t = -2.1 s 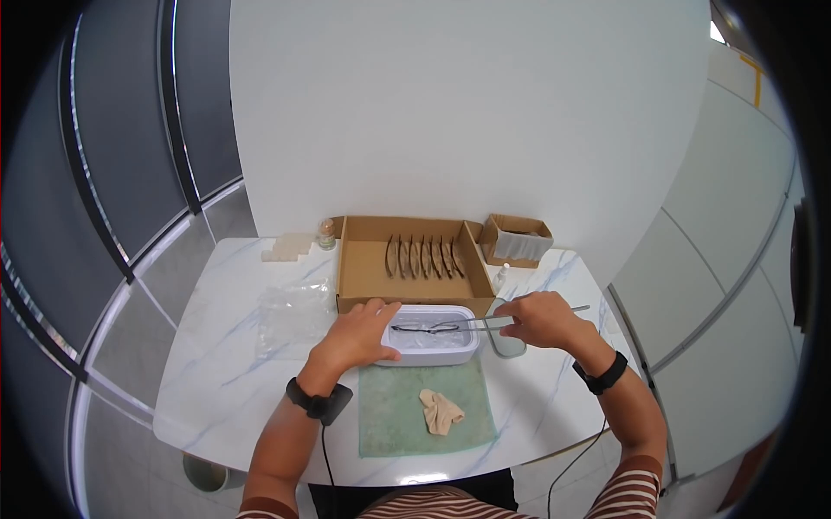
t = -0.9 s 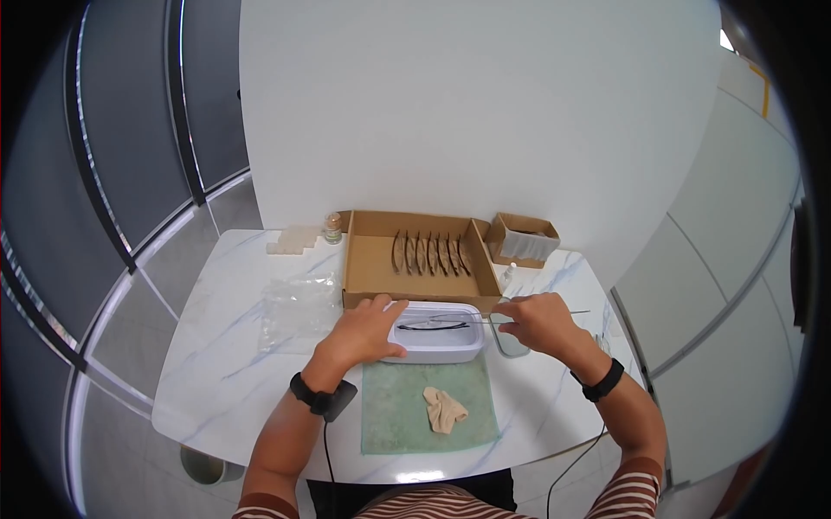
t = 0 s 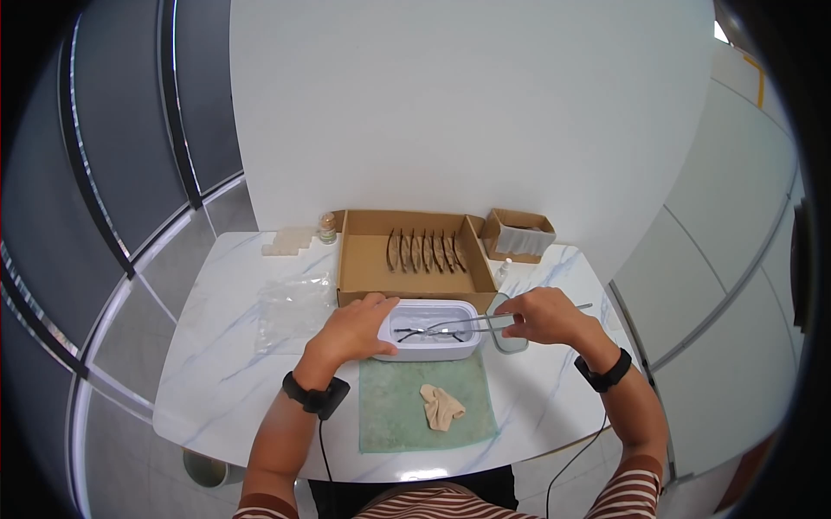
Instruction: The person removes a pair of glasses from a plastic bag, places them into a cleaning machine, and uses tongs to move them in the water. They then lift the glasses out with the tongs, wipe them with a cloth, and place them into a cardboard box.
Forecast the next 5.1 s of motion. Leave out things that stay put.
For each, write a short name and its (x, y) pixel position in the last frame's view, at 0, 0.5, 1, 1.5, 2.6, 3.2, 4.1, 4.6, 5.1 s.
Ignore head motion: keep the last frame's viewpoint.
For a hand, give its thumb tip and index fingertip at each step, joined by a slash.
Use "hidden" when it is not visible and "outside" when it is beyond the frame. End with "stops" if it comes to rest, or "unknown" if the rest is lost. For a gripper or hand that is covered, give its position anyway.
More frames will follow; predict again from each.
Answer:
black-framed glasses: (430, 333) (427, 322) (426, 322) (430, 335) (430, 334) (428, 319) (428, 327) (434, 315) (427, 315)
metal tongs: (506, 320) (503, 310) (501, 311) (510, 320) (508, 313) (506, 306) (503, 312) (510, 300) (504, 306)
right hand: (508, 335)/(501, 315) (500, 325)/(495, 310) (499, 328)/(493, 311) (511, 334)/(501, 318) (507, 329)/(500, 312) (506, 320)/(499, 304) (502, 327)/(495, 310) (509, 313)/(501, 300) (504, 318)/(497, 306)

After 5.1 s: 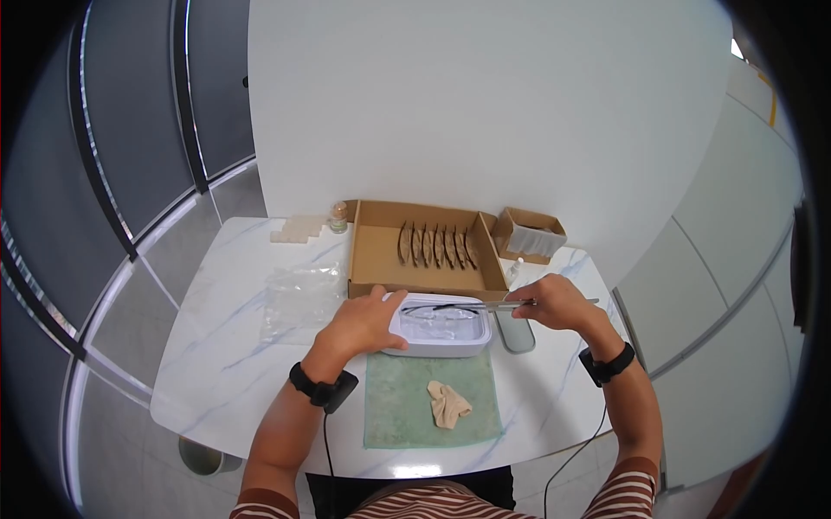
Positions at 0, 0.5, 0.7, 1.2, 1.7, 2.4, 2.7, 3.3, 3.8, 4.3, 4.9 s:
black-framed glasses: (439, 310) (443, 314) (442, 320) (441, 324) (442, 319) (442, 319) (443, 322) (439, 326) (447, 313) (462, 241) (450, 274)
metal tongs: (517, 305) (518, 312) (515, 318) (512, 324) (546, 312) (541, 322) (534, 310) (520, 306) (527, 320) (531, 293) (519, 320)
left hand: (402, 347)/(400, 294) (402, 348)/(400, 294) (402, 348)/(400, 295) (401, 347)/(400, 293) (385, 322)/(381, 292) (391, 356)/(399, 306) (391, 357)/(397, 306) (386, 336)/(390, 297) (391, 345)/(396, 301) (392, 346)/(396, 307) (400, 349)/(399, 310)
right hand: (517, 318)/(510, 305) (518, 322)/(512, 310) (515, 328)/(510, 315) (513, 333)/(507, 322) (534, 326)/(532, 306) (531, 333)/(526, 313) (525, 325)/(518, 306) (513, 321)/(502, 306) (525, 329)/(519, 318) (535, 310)/(528, 297) (521, 331)/(514, 318)

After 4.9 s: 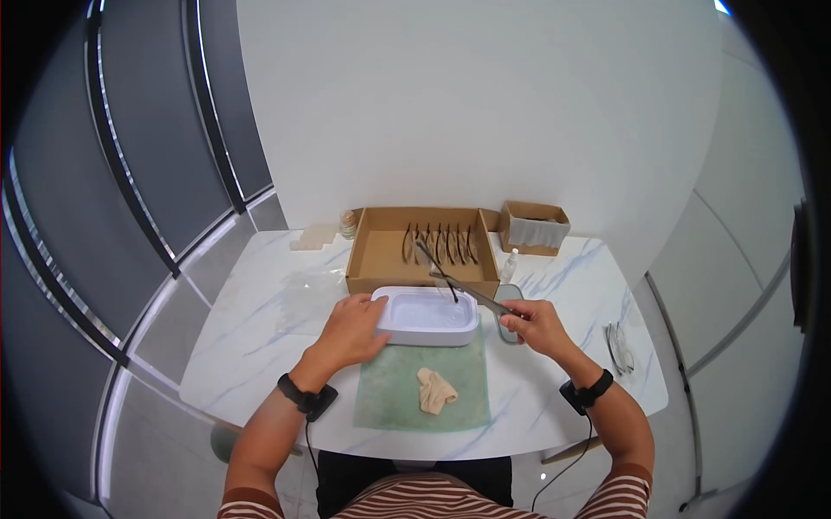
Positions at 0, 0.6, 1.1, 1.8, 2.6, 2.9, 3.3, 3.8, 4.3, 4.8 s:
black-framed glasses: (438, 267) (437, 289) (433, 296) (419, 362) (419, 359) (419, 359) (419, 359) (419, 360) (412, 360) (429, 382)
metal tongs: (496, 306) (491, 318) (482, 317) (484, 358) (537, 331) (530, 330) (534, 337) stops
small beige wiping cloth: (435, 391) (435, 391) (435, 391) (435, 391) (435, 391) (435, 391) (430, 389) (434, 385) (426, 358) (482, 355)
left hand: (385, 335)/(383, 300) (341, 257)/(347, 252) (336, 271)/(343, 266) (340, 272)/(346, 267) (314, 279)/(320, 276) (316, 281)/(321, 276) (347, 292)/(351, 289) (398, 366)/(398, 356) (399, 365)/(396, 362) (420, 369)/(431, 364)
right hand: (503, 319)/(498, 306) (501, 329)/(500, 318) (497, 332)/(497, 318) (492, 372)/(485, 355) (538, 346)/(547, 336) (533, 342)/(543, 328) (438, 402)/(437, 389) (433, 391)/(438, 387) (432, 365)/(435, 363) (492, 369)/(493, 364)

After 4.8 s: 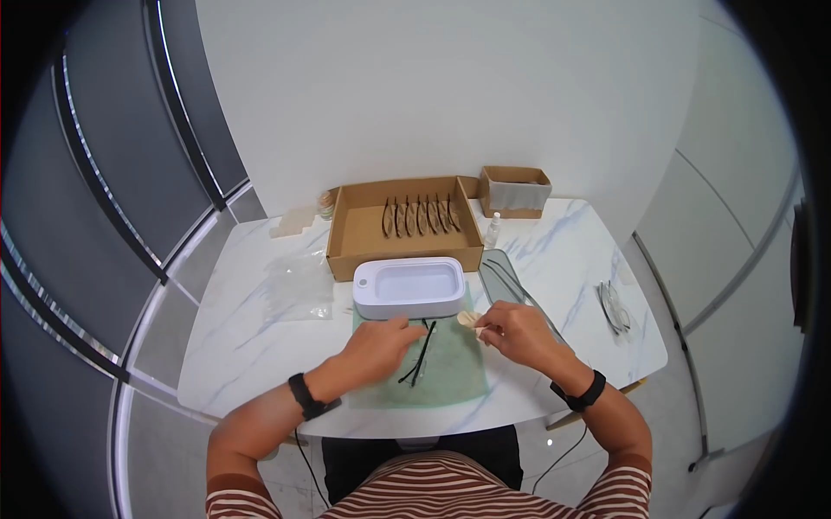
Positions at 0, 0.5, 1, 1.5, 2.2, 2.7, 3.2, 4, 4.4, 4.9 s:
black-framed glasses: (421, 356) (434, 340) (410, 346) (427, 343) (420, 349) (435, 343) (437, 343) (455, 330) (464, 326) (456, 330)
small beige wiping cloth: (473, 323) (471, 323) (412, 346) (466, 331) (468, 336) (470, 339) (476, 340) (472, 335) (496, 334) (460, 336)
left hand: (410, 343)/(420, 337) (421, 347)/(414, 342) (406, 354)/(399, 351) (401, 351)/(397, 353) (398, 357)/(398, 355) (403, 361)/(402, 356) (403, 361)/(401, 356) (421, 357)/(426, 353) (436, 347)/(439, 343) (426, 348)/(430, 345)
right hand: (483, 337)/(483, 331) (481, 334)/(482, 327) (419, 356)/(417, 350) (471, 335)/(469, 330) (440, 340)/(433, 340) (464, 322)/(462, 321) (468, 323)/(464, 322) (470, 321)/(469, 315) (495, 340)/(492, 328) (471, 346)/(459, 336)

